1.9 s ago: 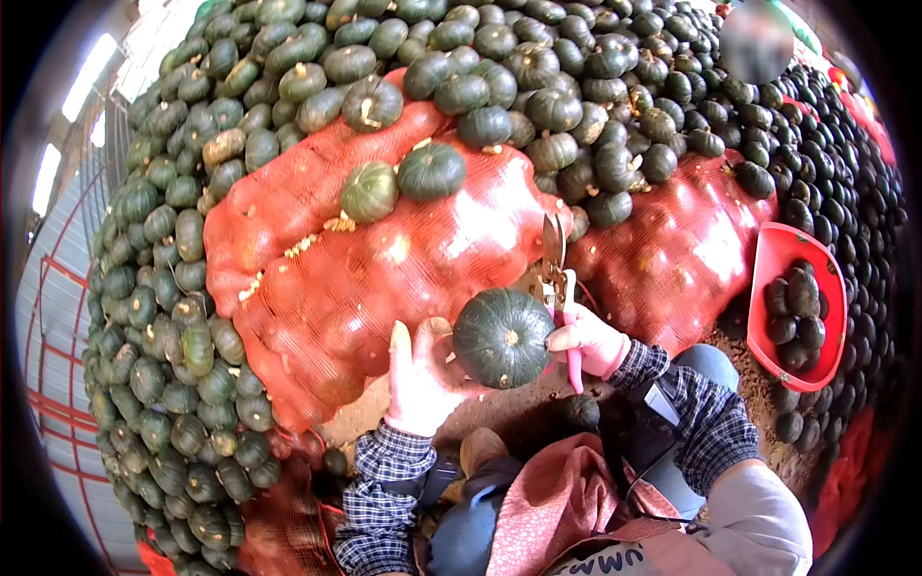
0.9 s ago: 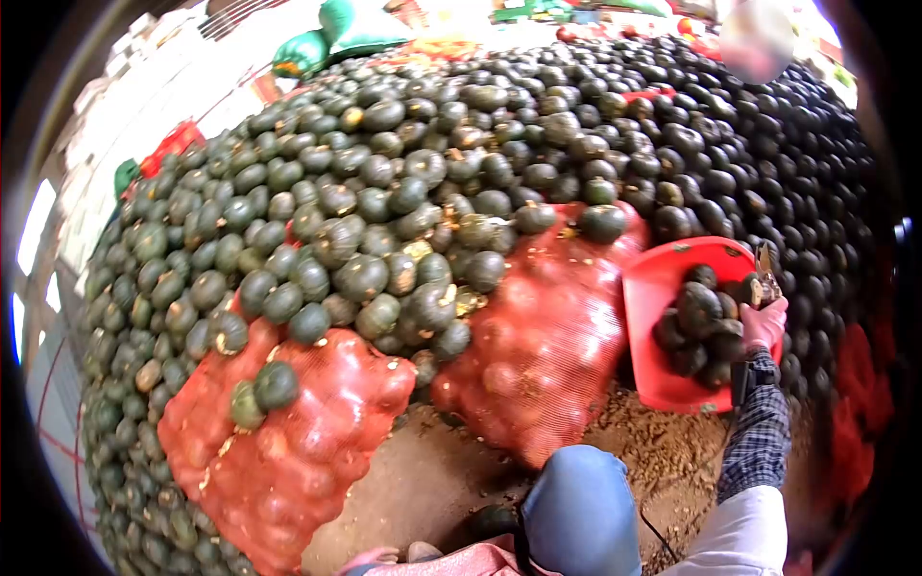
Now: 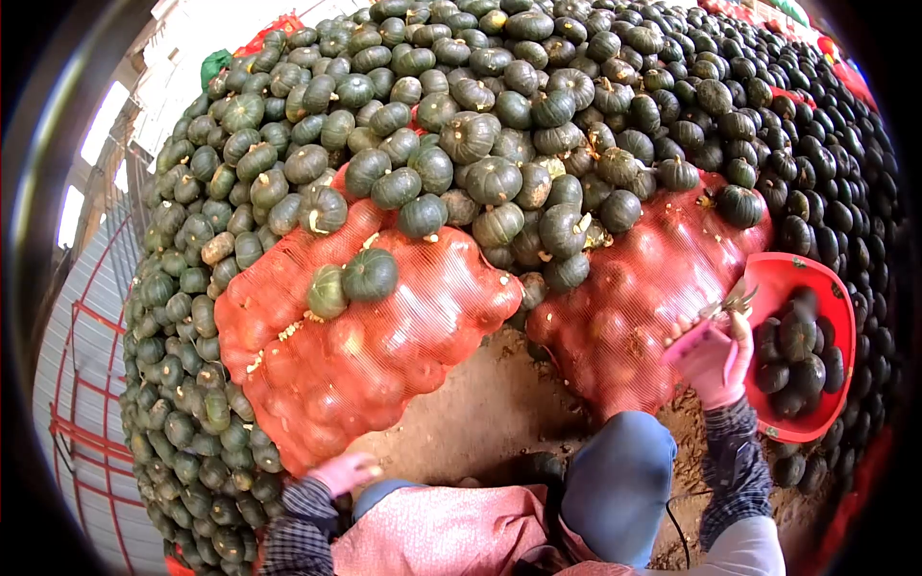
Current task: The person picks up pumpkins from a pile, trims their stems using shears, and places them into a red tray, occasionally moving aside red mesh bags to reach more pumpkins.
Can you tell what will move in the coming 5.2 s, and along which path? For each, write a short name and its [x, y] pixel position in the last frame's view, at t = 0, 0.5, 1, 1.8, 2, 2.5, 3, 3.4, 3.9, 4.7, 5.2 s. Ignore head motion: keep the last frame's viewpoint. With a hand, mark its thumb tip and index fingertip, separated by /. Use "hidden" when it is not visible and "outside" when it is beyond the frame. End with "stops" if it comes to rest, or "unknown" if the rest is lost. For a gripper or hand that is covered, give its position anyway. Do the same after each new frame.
pink-handled pruning shears: [716, 320] [634, 376] [663, 307] [655, 297] [657, 301] [656, 294] [658, 296] [657, 294] [658, 296] [613, 405] [637, 320]
green pumpkin with orange blemish: hidden hidden hidden hidden hidden hidden hidden hidden [504, 351] [544, 395] [518, 395]
left hand: [378, 470]/[371, 457] [374, 319]/[371, 315] [541, 362]/[531, 354] [489, 337]/[487, 340] [492, 332]/[491, 331] [504, 305]/[512, 308] [523, 310]/[518, 313] [520, 320]/[510, 312] [502, 349]/[489, 344] [512, 375]/[555, 364] [516, 377]/[517, 379]
right hand: [739, 312]/[702, 312] [651, 350]/[620, 360] [642, 308]/[660, 316] [637, 306]/[665, 307] [633, 307]/[666, 310] [634, 306]/[668, 306] [635, 307]/[669, 311] [635, 305]/[669, 307] [636, 306]/[671, 307] [601, 425]/[611, 412] [635, 334]/[654, 333]

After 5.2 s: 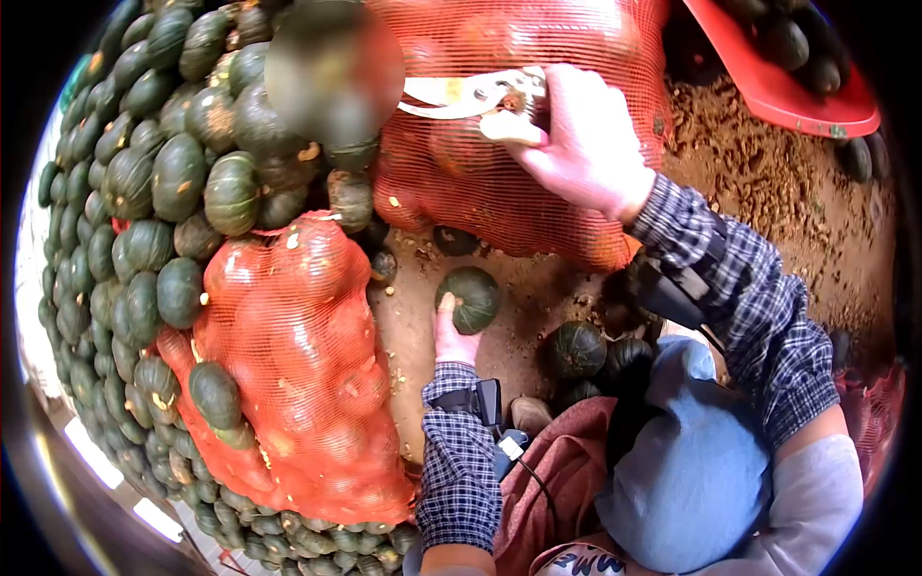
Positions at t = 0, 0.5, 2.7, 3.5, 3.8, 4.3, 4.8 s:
pink-handled pruning shears: [490, 95] [576, 204] hidden hidden [573, 71] [473, 121] [499, 113]
green pumpkin with orange blemish: [468, 300] [490, 313] hidden hidden hidden hidden hidden
left hand: [443, 289]/[453, 280] [443, 346]/[448, 261] [548, 278]/[532, 228] [482, 307]/[460, 281] [470, 321]/[452, 308] [383, 236]/[378, 241] [398, 228]/[380, 226]
right hand: [510, 120]/[544, 88] [556, 300]/[550, 212] unknown

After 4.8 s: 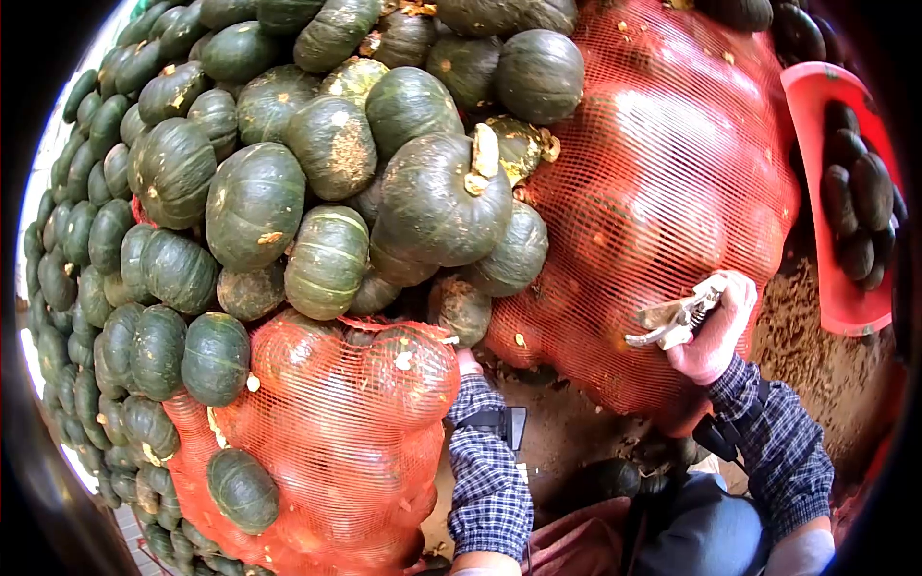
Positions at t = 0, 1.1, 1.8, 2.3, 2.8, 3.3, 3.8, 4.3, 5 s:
pink-handled pruning shears: [684, 314] [691, 312] [691, 310] [678, 287] [656, 439] [672, 461] [676, 450] [880, 364] hidden
round dark green pumpkin: hidden hidden [475, 347] [492, 392] [590, 433] [592, 439] [584, 455] [795, 350] hidden
left hand: [474, 337]/[452, 327] [486, 341]/[452, 336] [490, 342]/[443, 333] [503, 396]/[470, 377] [521, 455]/[595, 422] [532, 461]/[610, 424] [541, 471]/[629, 432] [440, 356]/[461, 354] [447, 323]/[437, 313]
right hand: [662, 316]/[711, 272] [664, 318]/[710, 275] [670, 313]/[702, 279] [666, 316]/[704, 269] [658, 479]/[679, 429] [703, 461]/[711, 433] [668, 496]/[679, 457] [854, 397]/[860, 354] [882, 309]/[887, 279]

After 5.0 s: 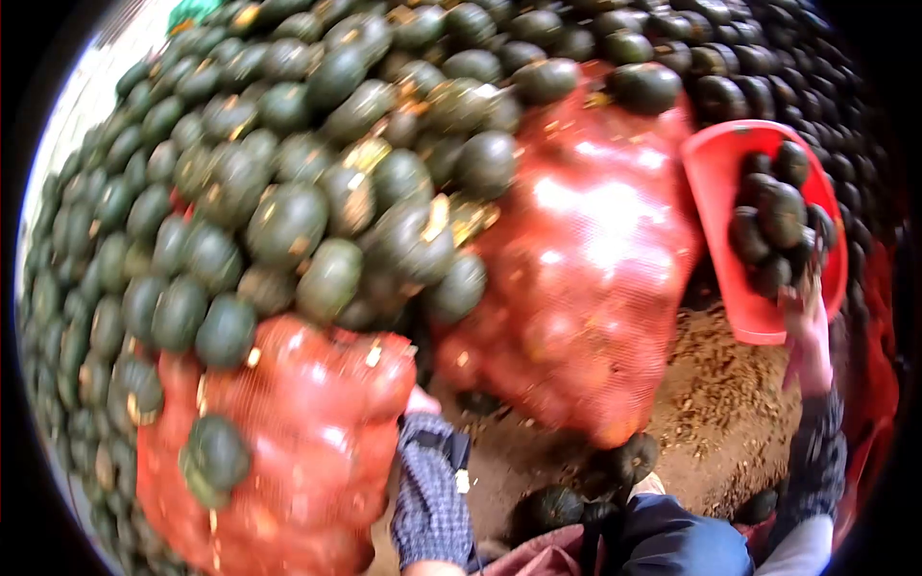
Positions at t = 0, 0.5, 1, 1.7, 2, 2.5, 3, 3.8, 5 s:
pink-handled pruning shears: [807, 288] [598, 448] [585, 428] [685, 414] [798, 344] [864, 188] [835, 218] [842, 465] [638, 470]
small dark green pumpkin: hidden [486, 437] [534, 450] [640, 466] [750, 366] [848, 205] hidden hidden hidden
large green pumpkin with thick pale stem: [415, 245] [415, 245] [415, 245] [415, 245] [415, 245] [415, 245] [415, 245] [505, 324] hidden
left hand: [409, 369]/[401, 361] [483, 453]/[471, 427] [537, 470]/[517, 426] [635, 494]/[631, 433] [544, 437]/[539, 418] [483, 397]/[492, 406] [457, 332]/[411, 316] [504, 327]/[461, 282] [474, 264]/[415, 277]
right hand: [789, 298]/[792, 274] [614, 460]/[626, 419] [613, 416]/[615, 395] [665, 472]/[647, 426] [774, 375]/[773, 330] [841, 210]/[862, 211] [822, 235]/[831, 214] [818, 479]/[844, 432] [616, 505]/[593, 494]

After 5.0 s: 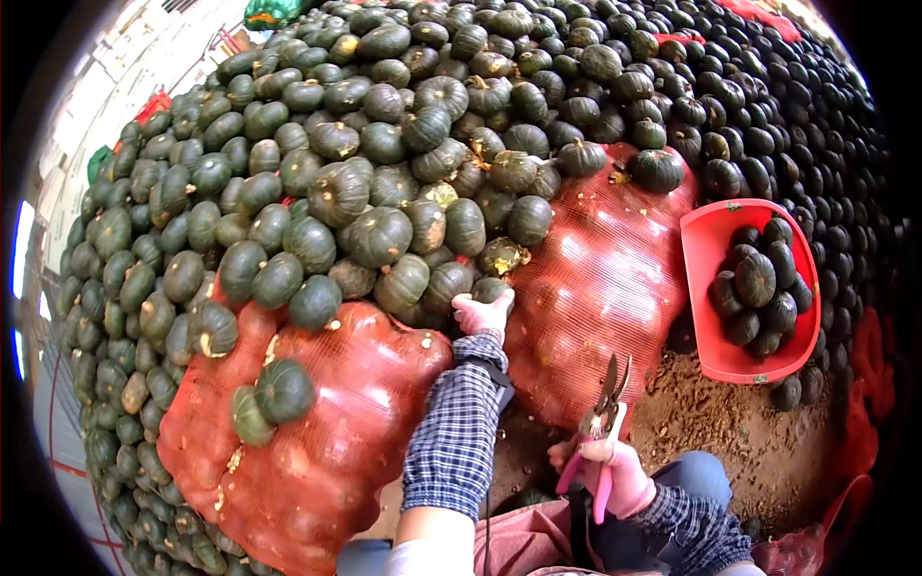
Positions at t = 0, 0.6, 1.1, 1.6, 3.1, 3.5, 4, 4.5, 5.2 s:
pink-handled pruning shears: [602, 425] [622, 406] [627, 379] [654, 398] [634, 379] [625, 379] [632, 399] [642, 404] [649, 390]
ribbed dark green pumpkin: [490, 295] [492, 302] [495, 301] [493, 315] [575, 408] [576, 409] [569, 418] [581, 428] [611, 386]
left hand: [509, 290]/[465, 292] [482, 306]/[453, 308] [517, 281]/[477, 271] [513, 307]/[479, 283] [507, 406]/[570, 363] [516, 398]/[576, 368] [510, 411]/[528, 378] [496, 420]/[557, 400] [478, 423]/[496, 399]
right hand: [586, 445]/[572, 441] [605, 423]/[589, 423] [617, 386]/[598, 390] [642, 408]/[622, 411] [664, 381]/[665, 341] [651, 387]/[659, 350] [604, 445]/[620, 393] [618, 435]/[595, 397] [632, 380]/[615, 382]

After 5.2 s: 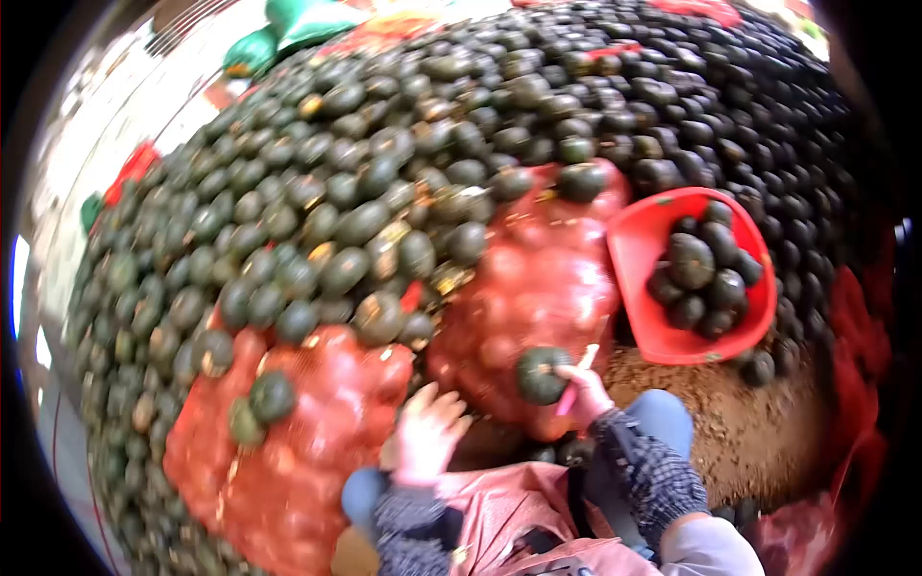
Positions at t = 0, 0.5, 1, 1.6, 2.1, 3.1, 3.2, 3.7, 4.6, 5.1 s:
pink-handled pruning shears: [579, 374] [630, 278] [663, 193] [633, 211] [628, 293] [518, 390] [496, 381] [537, 390] [758, 297] [743, 370]
dark green pumpkin with yellow patch: [235, 301] [235, 301] [235, 301] [235, 301] [235, 301] [382, 394] [416, 407] [487, 405] hidden hidden

